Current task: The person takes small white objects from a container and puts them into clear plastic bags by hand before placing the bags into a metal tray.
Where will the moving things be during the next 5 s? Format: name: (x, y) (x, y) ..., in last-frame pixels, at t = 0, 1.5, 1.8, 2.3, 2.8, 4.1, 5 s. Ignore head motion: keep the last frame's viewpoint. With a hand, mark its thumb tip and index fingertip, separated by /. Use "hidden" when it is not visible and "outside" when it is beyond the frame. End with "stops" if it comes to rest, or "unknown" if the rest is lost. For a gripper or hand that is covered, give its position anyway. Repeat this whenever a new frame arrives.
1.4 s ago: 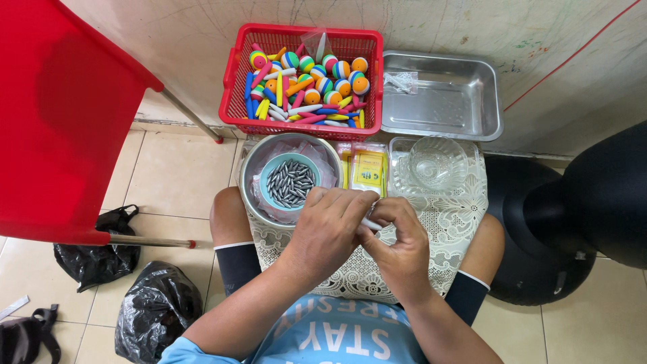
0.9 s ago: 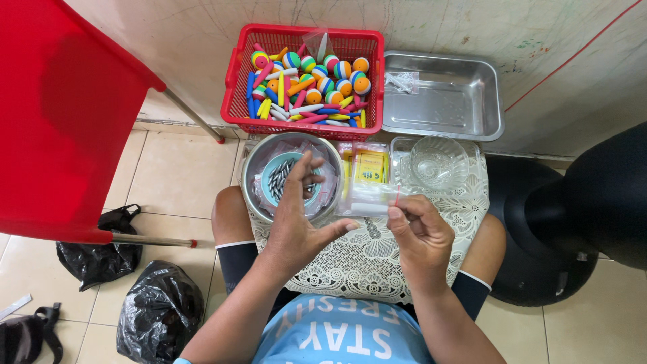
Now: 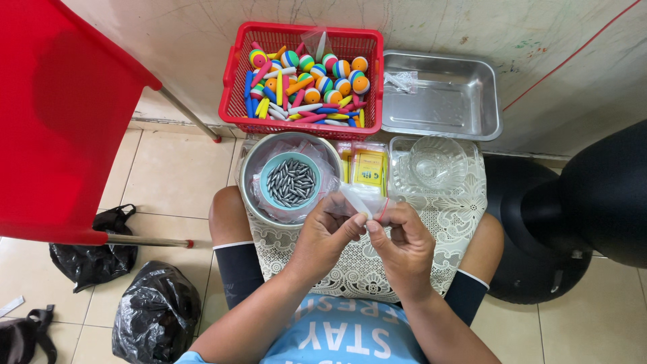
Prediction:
clear zip bag with white float: (362, 202) (355, 201) (356, 205) (353, 204) (359, 195) (354, 190) (348, 194)
left hand: (365, 217)/(357, 213) (362, 209)/(357, 199) (369, 210)/(367, 200) (342, 192)/(345, 193) (367, 201)/(362, 196) (346, 176)/(345, 172) (363, 187)/(358, 167)
right hand: (372, 223)/(376, 221) (375, 221)/(385, 205) (372, 209)/(373, 215) (361, 216)/(364, 216) (366, 203)/(365, 205) (368, 198)/(361, 203) (357, 205)/(355, 211)

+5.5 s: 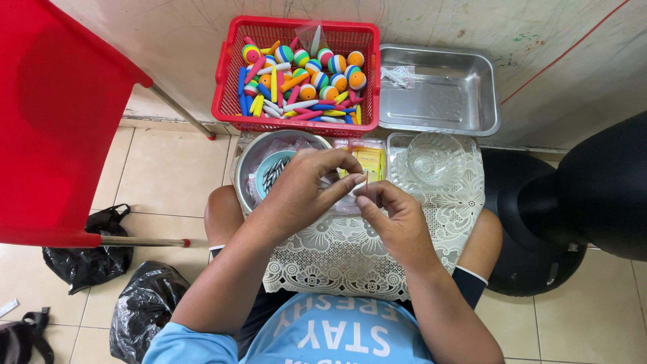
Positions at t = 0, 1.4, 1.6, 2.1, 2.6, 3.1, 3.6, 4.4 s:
left hand: (361, 180)/(364, 176) (361, 182)/(362, 183) (363, 184)/(362, 184) (362, 183)/(364, 182) (365, 186)/(363, 184) (368, 188)/(364, 186) (369, 192)/(364, 188) (363, 184)/(358, 179)
right hand: (358, 200)/(354, 201) (368, 182)/(368, 181) (370, 183)/(370, 182) (369, 183)/(371, 184) (365, 187)/(367, 188) (366, 195)/(365, 195) (367, 197)/(364, 197) (364, 203)/(363, 207)

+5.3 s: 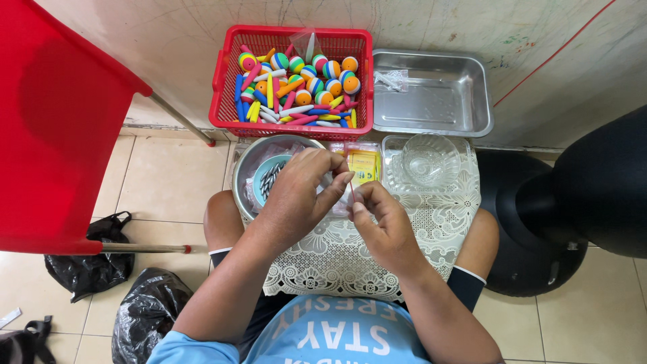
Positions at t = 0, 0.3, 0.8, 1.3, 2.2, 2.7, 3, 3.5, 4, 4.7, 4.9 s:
clear zip bag with white float: (341, 192) (342, 197) (429, 96) (411, 79) (397, 81) (395, 82) (393, 82) (393, 79) (400, 77) (409, 80) (409, 80)
left hand: (349, 177)/(345, 175) (359, 183)/(354, 179) (298, 187)/(286, 163) (281, 191)/(274, 178) (279, 192)/(268, 177) (278, 195)/(268, 178) (276, 195)/(266, 178) (278, 199)/(267, 182) (278, 198)/(267, 183) (283, 190)/(281, 182) (293, 187)/(291, 177)
right hand: (356, 206)/(352, 211) (351, 204)/(356, 212) (435, 97)/(435, 97) (421, 85)/(421, 84) (401, 92)/(406, 81) (396, 88)/(402, 81) (400, 88)/(400, 83) (401, 83)/(400, 83) (404, 76)/(411, 68) (377, 179)/(377, 179) (354, 202)/(355, 200)

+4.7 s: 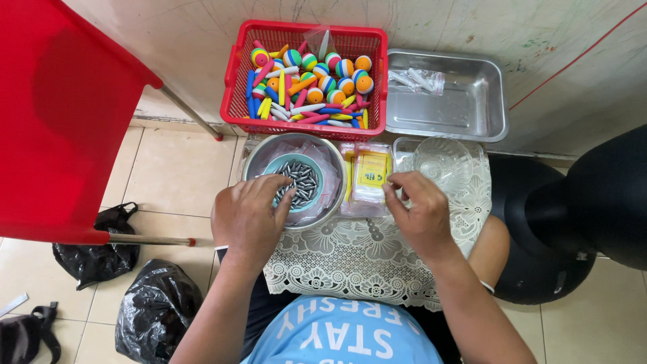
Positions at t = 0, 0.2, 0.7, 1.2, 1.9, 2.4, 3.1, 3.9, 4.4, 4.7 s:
empty clear zip bag: hidden hidden hidden hidden (328, 157) (319, 150) (345, 198) (348, 205) (339, 213) (338, 214)
left hand: (292, 189)/(290, 181) (301, 187)/(300, 177) (296, 192)/(291, 185) (295, 192)/(293, 186) (297, 192)/(293, 186) (302, 189)/(299, 187) (338, 211)/(336, 209) (326, 196)/(329, 197) (319, 195)/(323, 194) (317, 196)/(324, 192)
right hand: (387, 182)/(387, 182) (363, 204)/(364, 202) (331, 176)/(336, 167) (329, 171)/(333, 168) (326, 167)/(329, 165) (340, 164)/(336, 167) (355, 191)/(353, 193) (371, 201)/(368, 203) (359, 211)/(357, 210) (359, 209)/(356, 212)

